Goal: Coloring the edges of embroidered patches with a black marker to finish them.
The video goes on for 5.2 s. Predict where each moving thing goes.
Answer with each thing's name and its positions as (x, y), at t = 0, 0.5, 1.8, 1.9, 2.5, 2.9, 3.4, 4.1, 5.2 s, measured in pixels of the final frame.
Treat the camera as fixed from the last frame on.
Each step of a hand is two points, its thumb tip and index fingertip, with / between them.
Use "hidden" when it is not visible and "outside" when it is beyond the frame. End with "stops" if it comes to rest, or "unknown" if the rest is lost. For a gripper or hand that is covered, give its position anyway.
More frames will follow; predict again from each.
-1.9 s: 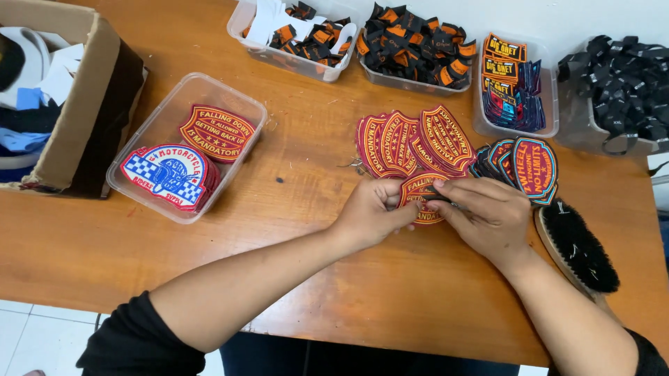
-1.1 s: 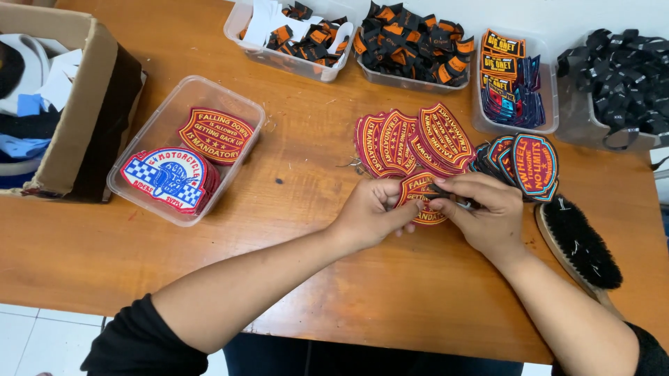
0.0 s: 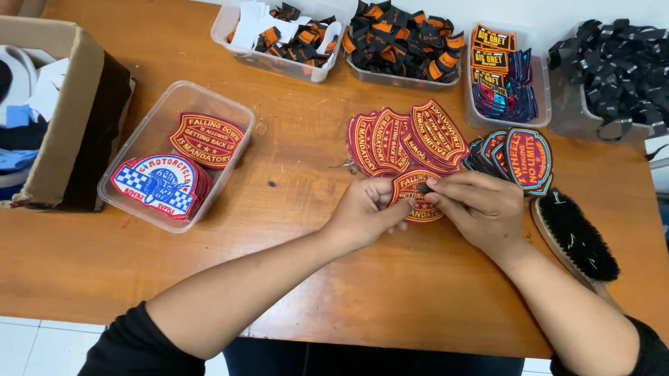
red and yellow "Falling Down" embroidered patch: (417, 196) (416, 196) (415, 195) (416, 195) (422, 188) (421, 184) (410, 191) (406, 200) (430, 176)
small black thread snips: (435, 193) (427, 194) (424, 192) (425, 192) (477, 178) (478, 177) (461, 200) (453, 207) (433, 199)
left hand: (412, 204)/(421, 194) (411, 203)/(419, 194) (410, 202)/(418, 195) (412, 203)/(419, 197) (400, 185)/(412, 185) (386, 168)/(407, 188) (380, 159)/(397, 191) (424, 191)/(413, 184) (418, 191)/(431, 189)
right hand: (429, 191)/(428, 189) (421, 196)/(421, 197) (420, 194)/(419, 196) (422, 194)/(420, 196) (443, 194)/(472, 139) (461, 169)/(466, 146) (437, 189)/(443, 160) (432, 191)/(434, 168) (424, 199)/(425, 177)

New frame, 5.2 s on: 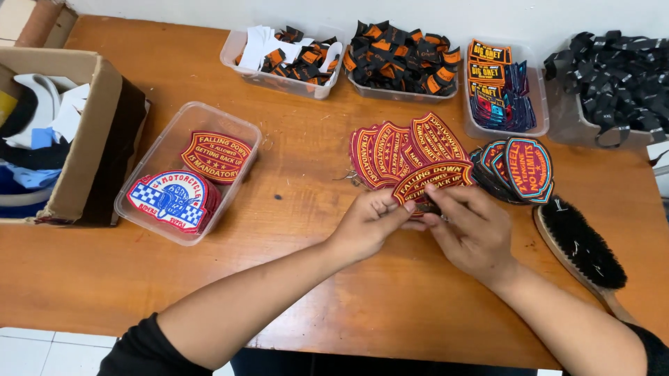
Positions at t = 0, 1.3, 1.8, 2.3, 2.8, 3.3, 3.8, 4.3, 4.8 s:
small black thread snips: (434, 211) (431, 207) (429, 207) (434, 208) (460, 203) (433, 206) (430, 207) (442, 216) (428, 210)
left hand: (419, 203)/(431, 200) (402, 193)/(414, 211) (401, 194)/(414, 208) (405, 194)/(418, 212) (419, 207)/(440, 223) (402, 200)/(429, 193) (404, 204)/(429, 201) (404, 199)/(431, 198) (404, 198)/(428, 205)
right hand: (426, 211)/(425, 189) (424, 211)/(422, 196) (423, 211)/(421, 196) (424, 209)/(425, 193) (449, 196)/(443, 176) (426, 208)/(426, 194) (426, 210)/(425, 197) (425, 213)/(426, 198) (424, 212)/(423, 206)

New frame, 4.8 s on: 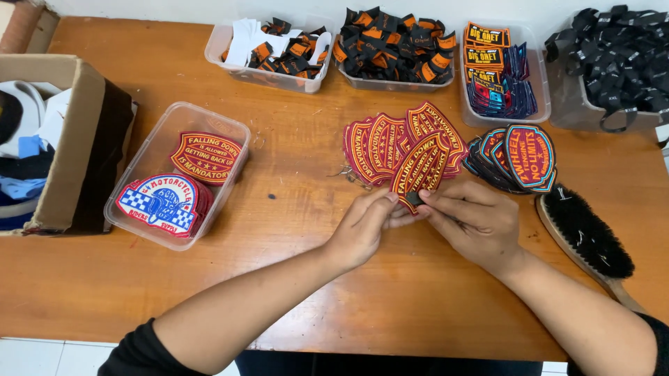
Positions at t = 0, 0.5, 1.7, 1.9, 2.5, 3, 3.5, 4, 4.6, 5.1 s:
red and yellow "Falling Down" embroidered patch: (421, 172) (422, 173) (422, 172) (421, 171) (424, 187) (407, 197) (404, 203) (409, 200) (409, 200) (414, 174)
small black thread snips: (424, 203) (424, 204) (425, 203) (427, 202) (472, 186) (463, 198) (460, 199) (466, 189) (464, 187) (466, 181)
left hand: (399, 191)/(424, 197) (401, 187)/(423, 201) (399, 191)/(425, 193) (398, 195)/(425, 196) (397, 194)/(418, 192) (384, 170)/(410, 188) (384, 180)/(398, 181) (385, 185)/(402, 184) (380, 183)/(397, 174) (410, 191)/(419, 200)
right hand: (421, 204)/(419, 199) (419, 205)/(418, 202) (421, 203)/(421, 200) (424, 202)/(425, 198) (441, 184)/(479, 145) (438, 192)/(462, 157) (436, 193)/(457, 157) (443, 187)/(458, 155) (449, 187)/(458, 158) (448, 189)/(452, 158)

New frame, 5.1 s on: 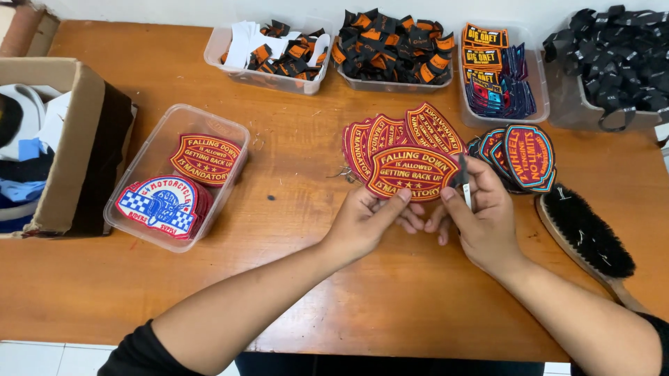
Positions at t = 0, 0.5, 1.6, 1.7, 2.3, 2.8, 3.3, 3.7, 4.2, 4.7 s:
red and yellow "Falling Down" embroidered patch: (412, 174) (382, 175) (385, 181) (384, 181) (384, 180) (396, 190) (385, 181) (386, 182) stops
small black thread snips: (464, 182) (447, 201) (445, 201) (445, 201) (441, 202) (471, 184) (442, 207) (437, 207) stops
left hand: (409, 192)/(417, 200) (403, 190)/(406, 190) (408, 191)/(408, 190) (409, 191)/(409, 191) (410, 194)/(410, 195) (416, 204)/(418, 204) (399, 182)/(411, 187) (390, 181)/(412, 193) stops
right hand: (446, 190)/(450, 159) (424, 199)/(426, 177) (426, 194)/(428, 179) (425, 194)/(428, 180) (428, 194)/(430, 179) (466, 183)/(475, 167) (420, 204)/(426, 185) (418, 204)/(421, 190) stops

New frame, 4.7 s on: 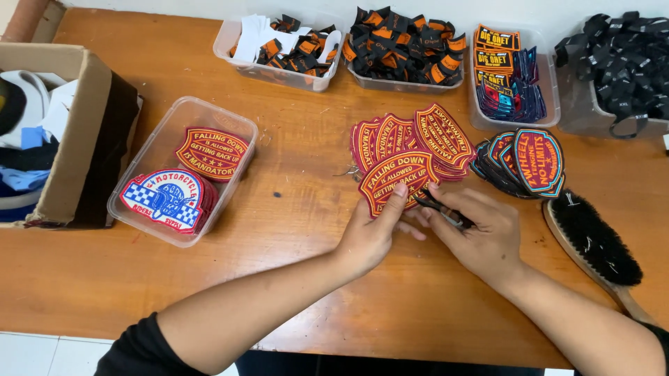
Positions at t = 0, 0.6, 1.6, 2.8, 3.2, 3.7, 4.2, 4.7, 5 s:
red and yellow "Falling Down" embroidered patch: (400, 184) (399, 181) (398, 178) (397, 178) (397, 179) (398, 179) (400, 182) (399, 190) (403, 198)
left hand: (404, 181)/(423, 194) (403, 180)/(419, 191) (402, 177)/(419, 189) (402, 177)/(419, 188) (401, 177)/(418, 187) (397, 179)/(417, 190) (398, 178)/(423, 193) (407, 188)/(419, 202) (411, 198)/(420, 210)
right hand: (426, 207)/(430, 192) (428, 205)/(430, 188) (426, 208)/(427, 193) (424, 204)/(417, 204) (422, 205)/(418, 207) (427, 204)/(422, 210) (424, 208)/(422, 209) (433, 214)/(437, 203) (431, 220)/(431, 216)

